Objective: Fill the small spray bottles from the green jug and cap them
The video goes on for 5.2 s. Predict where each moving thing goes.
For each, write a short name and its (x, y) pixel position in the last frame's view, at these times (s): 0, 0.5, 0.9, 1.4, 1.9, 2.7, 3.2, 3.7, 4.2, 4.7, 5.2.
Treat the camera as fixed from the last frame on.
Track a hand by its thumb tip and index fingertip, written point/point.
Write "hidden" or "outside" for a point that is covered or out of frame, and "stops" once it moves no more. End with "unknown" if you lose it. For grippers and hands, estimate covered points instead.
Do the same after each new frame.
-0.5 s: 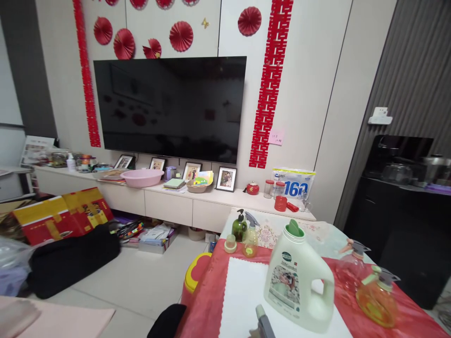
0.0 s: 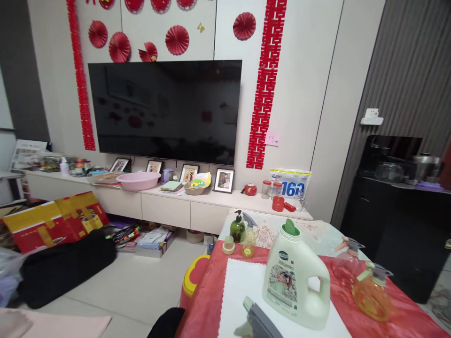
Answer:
ribbed yellow spray bottle: hidden hidden (330, 247) (318, 232) (315, 229) (314, 223) (313, 216) (312, 218) (333, 249) outside outside
grey and green spray head: hidden (218, 271) (230, 299) (229, 297) (229, 297) (229, 298) (228, 299) (228, 298) (226, 296) (205, 288) (225, 307)

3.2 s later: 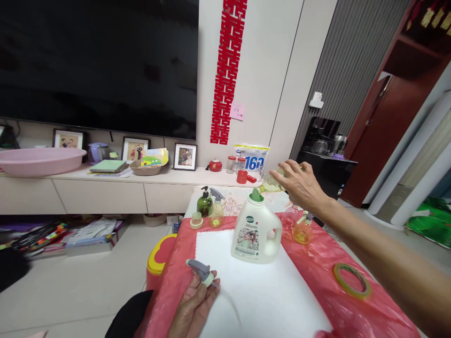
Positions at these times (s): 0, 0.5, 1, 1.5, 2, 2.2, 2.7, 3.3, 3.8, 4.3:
ribbed yellow spray bottle: (275, 184) (275, 185) (288, 207) (266, 310) (249, 315) (247, 317) (246, 322) (242, 328) (242, 331) (244, 336)
grey and green spray head: (201, 270) (201, 269) (198, 267) (172, 264) (203, 272) (212, 275) (217, 279) (215, 279) (218, 276) (224, 284)
left hand: (206, 284)/(205, 271) (206, 284)/(205, 270) (205, 280)/(203, 268) (184, 270)/(178, 267) (215, 287)/(212, 271) (226, 293)/(222, 276) (230, 297)/(227, 278) (230, 296)/(225, 278) (232, 299)/(224, 281) (234, 305)/(225, 282)
right hand: (293, 182)/(273, 174) (287, 182)/(269, 178) (289, 220)/(286, 195) (271, 330)/(265, 282) (251, 337)/(251, 283) outside/(249, 283) outside/(248, 287) outside/(246, 290) outside/(246, 293) outside/(243, 295)

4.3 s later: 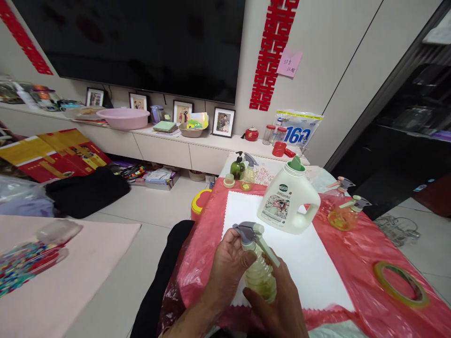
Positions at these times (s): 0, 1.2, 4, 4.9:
ribbed yellow spray bottle: (259, 275) (253, 289) (263, 175) (263, 175)
grey and green spray head: (249, 233) (243, 243) (269, 159) (269, 159)
left hand: (256, 251)/(250, 232) (253, 264)/(252, 240) (233, 241)/(237, 235) (231, 239)/(240, 239)
right hand: (255, 285)/(263, 248) (243, 304)/(251, 249) unknown

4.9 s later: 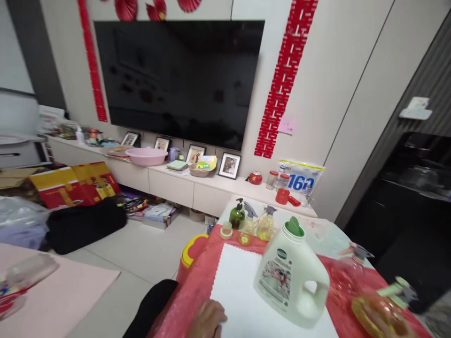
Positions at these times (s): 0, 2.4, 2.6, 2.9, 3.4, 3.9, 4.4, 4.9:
round yellow spray bottle: hidden hidden hidden hidden outside (330, 248) (323, 237) (319, 231)
grey and green spray head: hidden hidden hidden hidden (214, 278) (217, 288) stops

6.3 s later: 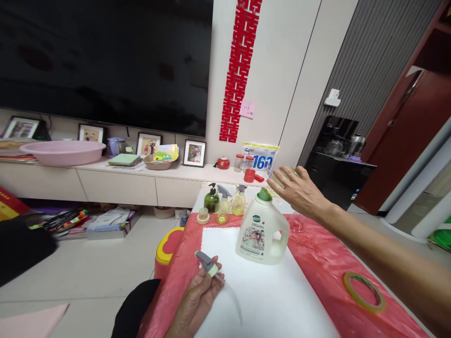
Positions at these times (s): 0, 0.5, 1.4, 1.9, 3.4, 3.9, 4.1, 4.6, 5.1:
round yellow spray bottle: (279, 185) (300, 222) (262, 307) (244, 300) (239, 306) (242, 306) (243, 306) (241, 307) (238, 308)
grey and green spray head: (206, 262) (203, 262) (196, 261) (215, 261) (231, 266) (236, 271) (235, 272) (239, 275) (243, 278)
left hand: (212, 273)/(213, 257) (210, 269)/(211, 257) (204, 264)/(203, 254) (222, 271)/(226, 258) (244, 286)/(239, 273) (243, 291)/(240, 278) (242, 292)/(240, 277) (243, 292)/(242, 279) (245, 297)/(243, 280)
right hand: (290, 187)/(271, 182) (292, 231)/(293, 205) (262, 325)/(259, 279) (238, 320)/(245, 273) (229, 324)/(240, 276) (231, 321)/(238, 281) (241, 324)/(243, 280) (245, 291)/(243, 279) (239, 294)/(244, 284)

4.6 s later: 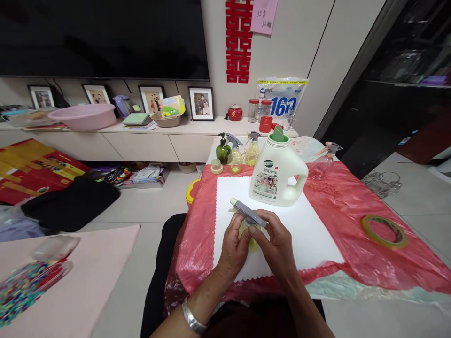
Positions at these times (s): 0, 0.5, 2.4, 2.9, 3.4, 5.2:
round yellow spray bottle: (249, 236) (247, 236) hidden hidden hidden (236, 177)
grey and green spray head: (247, 213) (252, 216) (252, 215) (254, 217) (254, 216) (239, 159)
right hand: (252, 225)/(251, 216) (247, 227)/(252, 220) (245, 228)/(246, 222) (244, 228)/(249, 223) (244, 228)/(249, 223) (302, 231)/(304, 222)

